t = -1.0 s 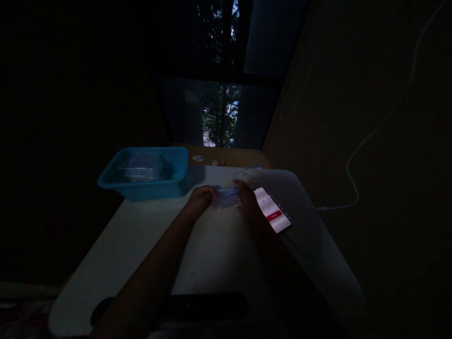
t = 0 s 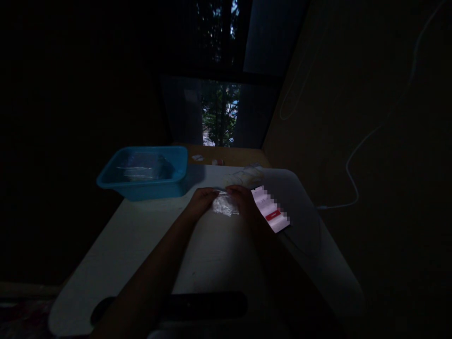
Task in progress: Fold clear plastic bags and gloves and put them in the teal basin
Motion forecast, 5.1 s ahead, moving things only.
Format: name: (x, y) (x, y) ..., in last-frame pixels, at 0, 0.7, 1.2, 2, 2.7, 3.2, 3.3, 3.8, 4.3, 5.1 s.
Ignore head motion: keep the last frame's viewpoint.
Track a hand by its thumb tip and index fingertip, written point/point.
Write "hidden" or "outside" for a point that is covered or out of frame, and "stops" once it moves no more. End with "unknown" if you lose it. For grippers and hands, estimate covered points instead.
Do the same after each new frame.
small clear plastic bag: (225, 203) (223, 207) (220, 204) (220, 199) (224, 203) (224, 199) (225, 198) (223, 197) (224, 192) (224, 191)
left hand: (220, 193)/(219, 199) (221, 195)/(220, 197) (218, 191)/(215, 194) (214, 188)/(212, 189) (220, 194)/(219, 196) stops

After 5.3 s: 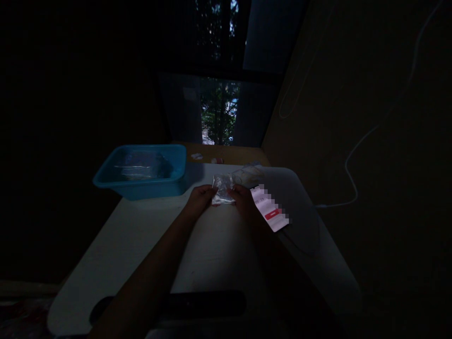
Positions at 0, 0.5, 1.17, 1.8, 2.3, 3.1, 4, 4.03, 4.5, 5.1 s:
small clear plastic bag: (223, 190) (227, 187) (223, 180) (228, 180) (230, 181) (226, 182) (215, 188) stops
left hand: (219, 189)/(219, 194) (223, 193)/(220, 199) (221, 190)/(219, 196) (222, 192)/(220, 198) (223, 195)/(220, 198) (223, 192)/(219, 195) (225, 199)/(223, 197) (225, 199)/(223, 198) stops

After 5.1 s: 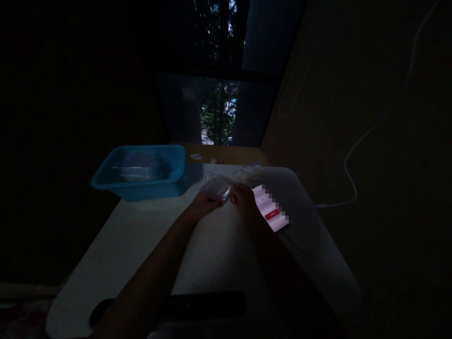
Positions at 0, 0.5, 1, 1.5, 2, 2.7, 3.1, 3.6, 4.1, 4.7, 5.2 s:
left hand: (226, 203)/(224, 197) (226, 204)/(224, 198) (224, 200)/(222, 196) (223, 197)/(218, 195) (224, 197)/(217, 194) (221, 193)/(217, 190) (216, 188)/(211, 188) (210, 185)/(206, 183) (205, 183)/(201, 178) (215, 187)/(215, 186) (223, 196)/(220, 200)
right hand: (231, 187)/(233, 197) (233, 186)/(236, 194) (225, 190)/(226, 193) (225, 193)/(227, 198) (221, 195)/(226, 201) stops

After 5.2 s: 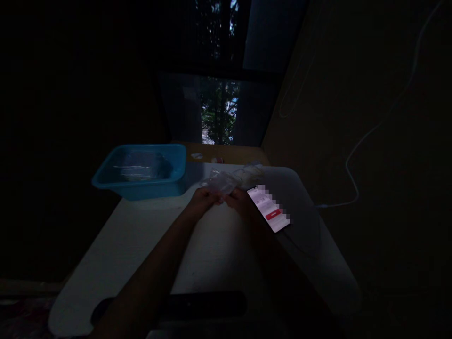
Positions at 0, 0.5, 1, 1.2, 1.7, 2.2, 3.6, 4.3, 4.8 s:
left hand: (223, 196)/(220, 200) (225, 197)/(221, 203) (224, 201)/(220, 203) (224, 203)/(223, 201) (223, 203)/(222, 202) (224, 204)/(222, 202) (219, 195)/(217, 198) (213, 191)/(215, 185) (211, 188)/(212, 180)
right hand: (221, 196)/(225, 200) (224, 194)/(227, 199) (228, 191)/(232, 200) (230, 189)/(233, 199) (232, 187)/(234, 197) (233, 185)/(235, 195) (228, 194)/(230, 202) stops

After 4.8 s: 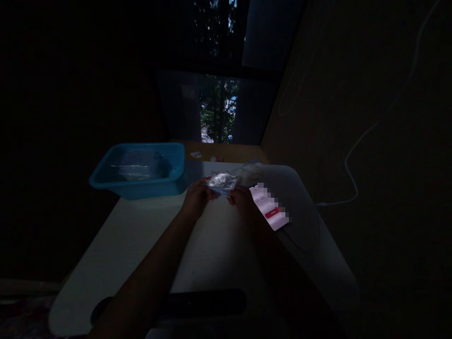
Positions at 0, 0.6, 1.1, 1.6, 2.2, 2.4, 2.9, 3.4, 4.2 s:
small clear plastic bag: (223, 183) (223, 186) (224, 190) (222, 193) stops
left hand: (210, 187)/(211, 179) (214, 185)/(212, 178) (217, 188)/(215, 178) (218, 188)/(219, 185) (214, 184)/(215, 193) (214, 184)/(214, 193) (209, 183)/(207, 195) stops

